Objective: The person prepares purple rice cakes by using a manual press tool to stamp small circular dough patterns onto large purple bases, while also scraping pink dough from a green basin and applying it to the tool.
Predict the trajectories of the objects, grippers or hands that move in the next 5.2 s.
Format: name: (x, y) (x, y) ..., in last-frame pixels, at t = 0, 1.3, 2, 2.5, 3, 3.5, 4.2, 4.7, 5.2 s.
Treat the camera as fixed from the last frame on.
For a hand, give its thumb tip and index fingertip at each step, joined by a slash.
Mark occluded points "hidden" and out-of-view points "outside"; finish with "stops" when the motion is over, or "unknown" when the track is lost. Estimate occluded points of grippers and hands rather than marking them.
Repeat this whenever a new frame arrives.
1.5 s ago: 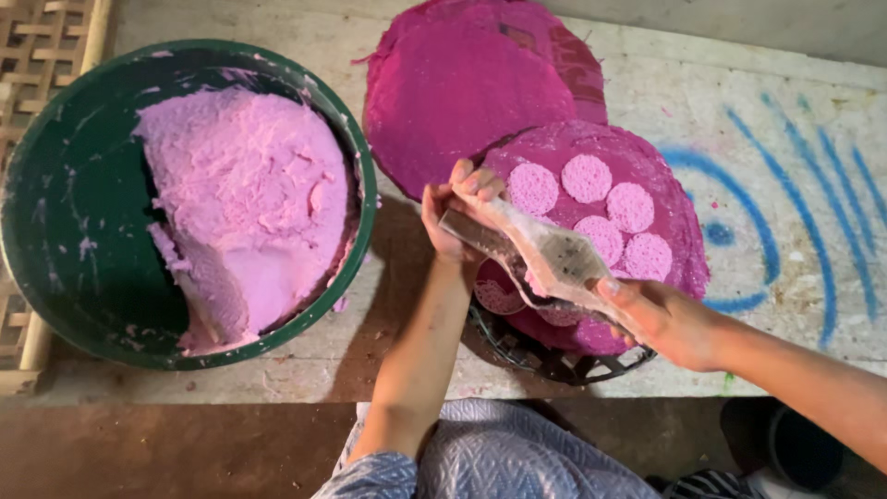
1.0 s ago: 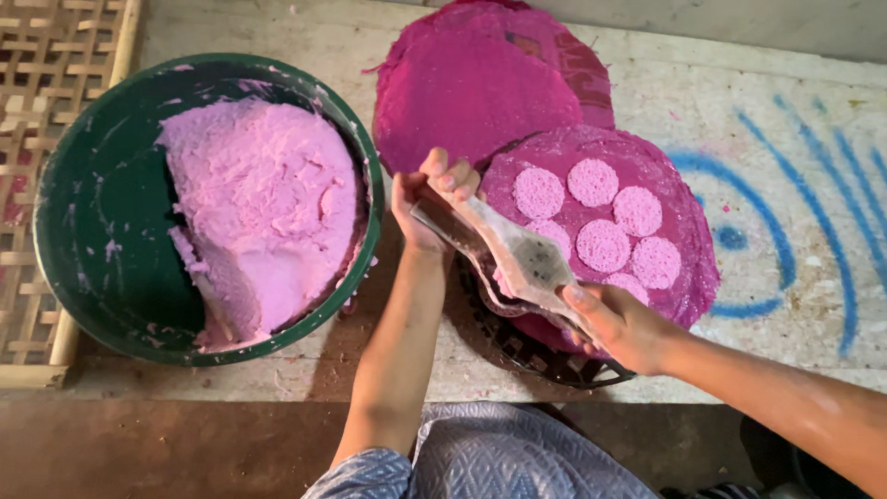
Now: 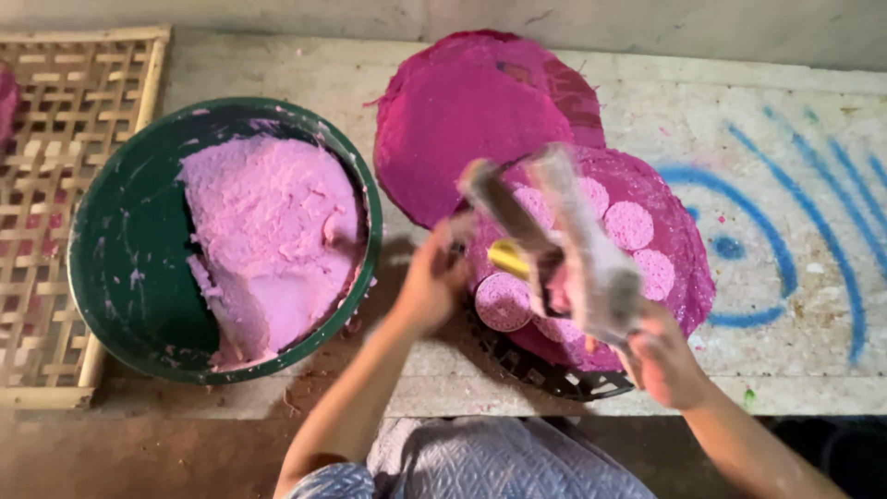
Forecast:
wooden dough press with brass nozzle: (575, 277) (685, 301) (491, 216) (507, 209) (502, 222) (504, 211) (456, 128) (439, 141) (439, 141)
small white ring mold: (503, 301) (493, 244) (477, 244) (477, 244) (477, 244) (477, 244) (487, 251) (489, 248) (418, 337)
left hand: (473, 264)/(480, 232) (473, 222)/(432, 179) (361, 156)/(390, 159) (399, 160)/(414, 168) (398, 167)/(414, 176) (397, 153)/(413, 162) (476, 286)/(465, 217) (501, 277)/(475, 205) (435, 353)/(407, 295)
right hand: (644, 339)/(580, 316) (716, 374)/(651, 335) (527, 216)/(545, 253) (540, 211)/(553, 238) (538, 225)/(554, 267) (539, 214)/(554, 247) (472, 163)/(493, 172) (583, 150)/(588, 130) (707, 353)/(711, 342)

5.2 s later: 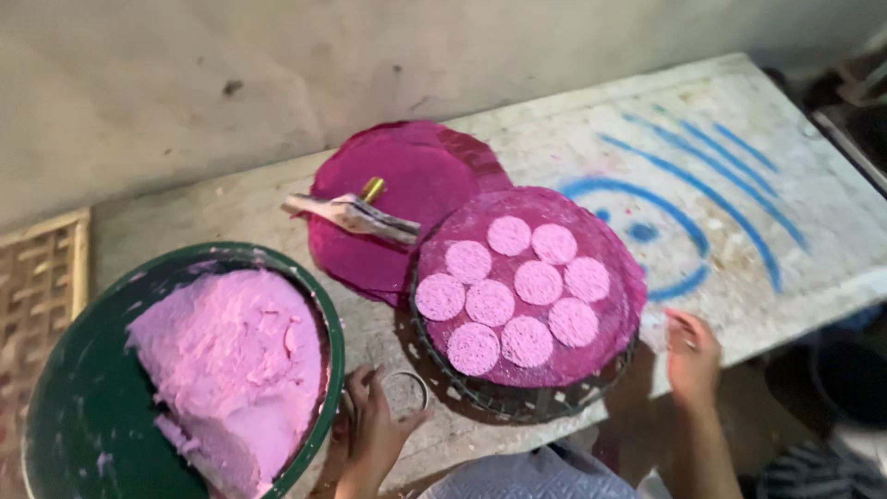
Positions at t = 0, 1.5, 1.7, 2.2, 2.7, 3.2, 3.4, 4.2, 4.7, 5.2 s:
wooden dough press with brass nozzle: (353, 215) (353, 215) (353, 215) (353, 215) (353, 215) (353, 215) (398, 204) (510, 264) (415, 350) (309, 446)
small white ring mold: (403, 395) hidden hidden hidden hidden (411, 380) (471, 360) (516, 325) stops
purple round mat with ten pink dough rounds: (528, 287) (719, 236) (765, 206) (750, 154) (750, 154) (750, 154) (750, 154) (750, 154) (750, 154) hidden
left hand: (425, 406)/(383, 358) (682, 166)/(675, 168) (733, 152)/(720, 154) (759, 122)/(738, 111) (532, 310)/(514, 300) (436, 414)/(432, 406) (483, 409)/(480, 400) (508, 341)/(466, 292) (572, 467)/(565, 403) outside
right hand: (672, 326)/(672, 315) outside outside outside (743, 215)/(733, 215) (505, 214)/(500, 207) (434, 220)/(441, 201) (581, 306)/(553, 276) (666, 413)/(638, 376) (430, 333)/(409, 313)

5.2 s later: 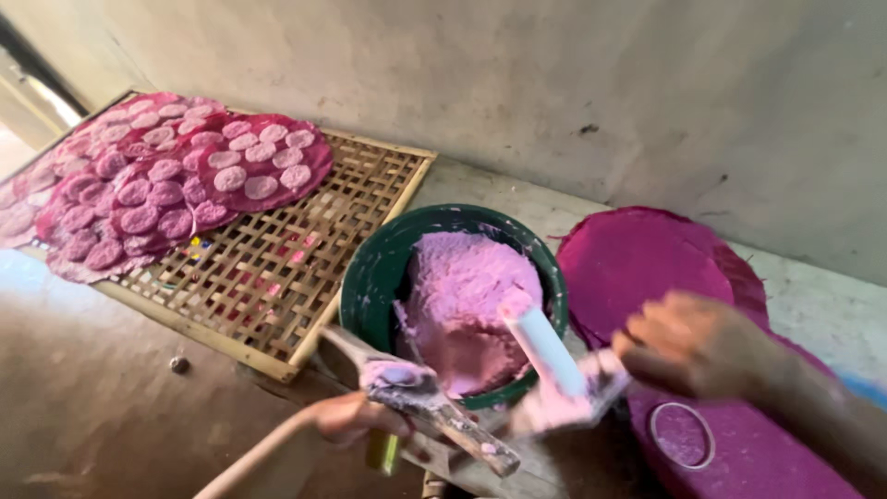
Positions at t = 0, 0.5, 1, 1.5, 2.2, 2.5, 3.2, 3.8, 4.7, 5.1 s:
wooden dough press with brass nozzle: (457, 395) (316, 278) (325, 270) (326, 261) (320, 254) (322, 258) (301, 243) (356, 278) (351, 236) (349, 247)
dough-covered spatula knife: (390, 344) (390, 344) (390, 344) (390, 344) (377, 285) (383, 300) (403, 350) (398, 275) (414, 281) (427, 303)
left hand: (405, 434)/(439, 422) (331, 311)/(328, 296) (344, 299)/(341, 285) (347, 294)/(343, 280) (345, 288)/(341, 277) (346, 288)/(341, 278) (329, 268)/(317, 249) (381, 302)/(381, 270) (365, 265)/(352, 225) (359, 258)/(348, 216)
right hand: (627, 370)/(619, 345) (434, 311)/(446, 245) (422, 279)/(432, 236) (432, 269)/(447, 236) (405, 290)/(412, 289) (399, 305)/(400, 306) (431, 360)/(420, 356) (436, 290)/(415, 280) (432, 317)/(429, 292) (452, 322)/(447, 319)

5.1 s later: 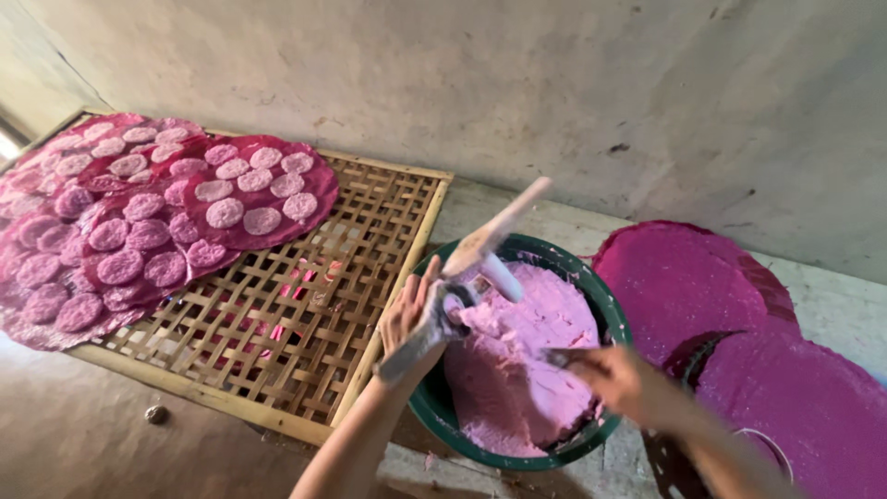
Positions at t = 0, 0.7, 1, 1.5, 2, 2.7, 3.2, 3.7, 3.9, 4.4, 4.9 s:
wooden dough press with brass nozzle: (450, 294) (458, 347) (470, 355) (465, 344) (465, 337) (426, 290) (431, 290) (434, 312) (435, 298) (597, 382) outside
dough-covered spatula knife: (541, 352) (535, 357) (584, 365) (594, 369) (500, 351) (479, 378) (490, 374) (564, 297) (533, 327) (551, 364) (570, 400)
left hand: (451, 303)/(439, 258) (455, 338)/(469, 335) (488, 369)/(487, 357) (479, 362)/(480, 322) (475, 346)/(480, 307) (436, 294)/(410, 264) (440, 315)/(429, 277) (429, 370)/(433, 326) (443, 353)/(441, 321) (556, 457)/(575, 427) outside
right hand: (567, 371)/(552, 365) (600, 362)/(569, 347) (510, 378)/(509, 365) (513, 376)/(509, 363) (543, 374)/(530, 352) (509, 397)/(494, 366) (522, 394)/(509, 371) (587, 325)/(571, 298) (547, 345)/(535, 324) (718, 362)/(664, 281) outside

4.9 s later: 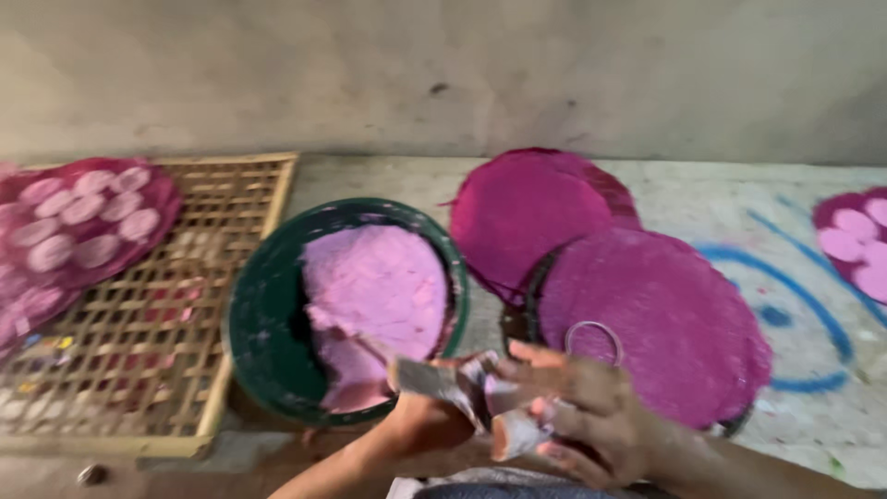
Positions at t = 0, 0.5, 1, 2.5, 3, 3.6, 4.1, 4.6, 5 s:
wooden dough press with brass nozzle: (492, 399) (656, 323) (665, 316) (616, 319) (612, 305) (754, 333) (772, 351) (767, 363) (769, 363)
left hand: (499, 413)/(505, 391) (634, 359)/(646, 308) (548, 272)/(559, 261) (513, 263)/(527, 262) (511, 244)/(533, 244) (618, 347)/(627, 322) (607, 365)/(624, 336) (615, 362)/(625, 346) (613, 363)/(625, 337)
right hand: (547, 441)/(543, 401) (739, 340)/(676, 329) (728, 316)/(710, 367) (660, 319)/(679, 372) (657, 317)/(664, 360) (819, 385)/(728, 358) (830, 410)/(744, 381) (823, 421)/(740, 395) (823, 429)/(740, 396)

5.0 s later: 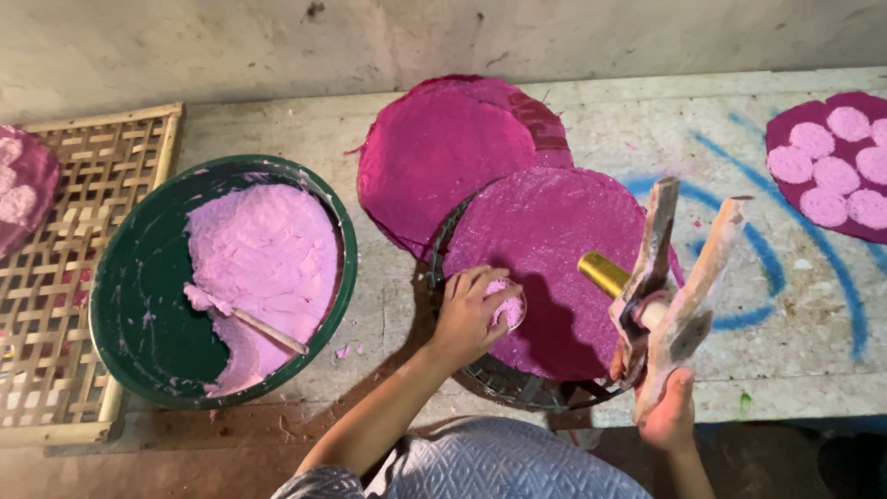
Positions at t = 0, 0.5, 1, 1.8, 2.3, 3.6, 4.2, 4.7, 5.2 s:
wooden dough press with brass nozzle: (660, 313) (648, 314) (659, 294) (487, 210) (495, 207) (502, 207) (657, 252) (645, 268) (427, 288)
small white ring mold: (502, 305) (498, 305) (487, 240) (483, 248) (483, 248) (483, 248) (519, 214) (530, 215) (530, 215)
left hand: (508, 320)/(520, 292) (504, 338)/(491, 265) (490, 254)/(471, 199) (375, 156)/(403, 160) (398, 164)/(417, 171) (404, 155)/(435, 169) (535, 236)/(495, 179) (482, 219)/(503, 183) (341, 418)/(310, 352)
right hand: (697, 379)/(632, 347) (683, 373)/(622, 345) (684, 347)/(616, 326) (525, 207)/(544, 257) (526, 206)/(545, 236) (553, 224)/(549, 256) (668, 292)/(629, 311) (650, 323)/(631, 372) (447, 343)/(449, 392)

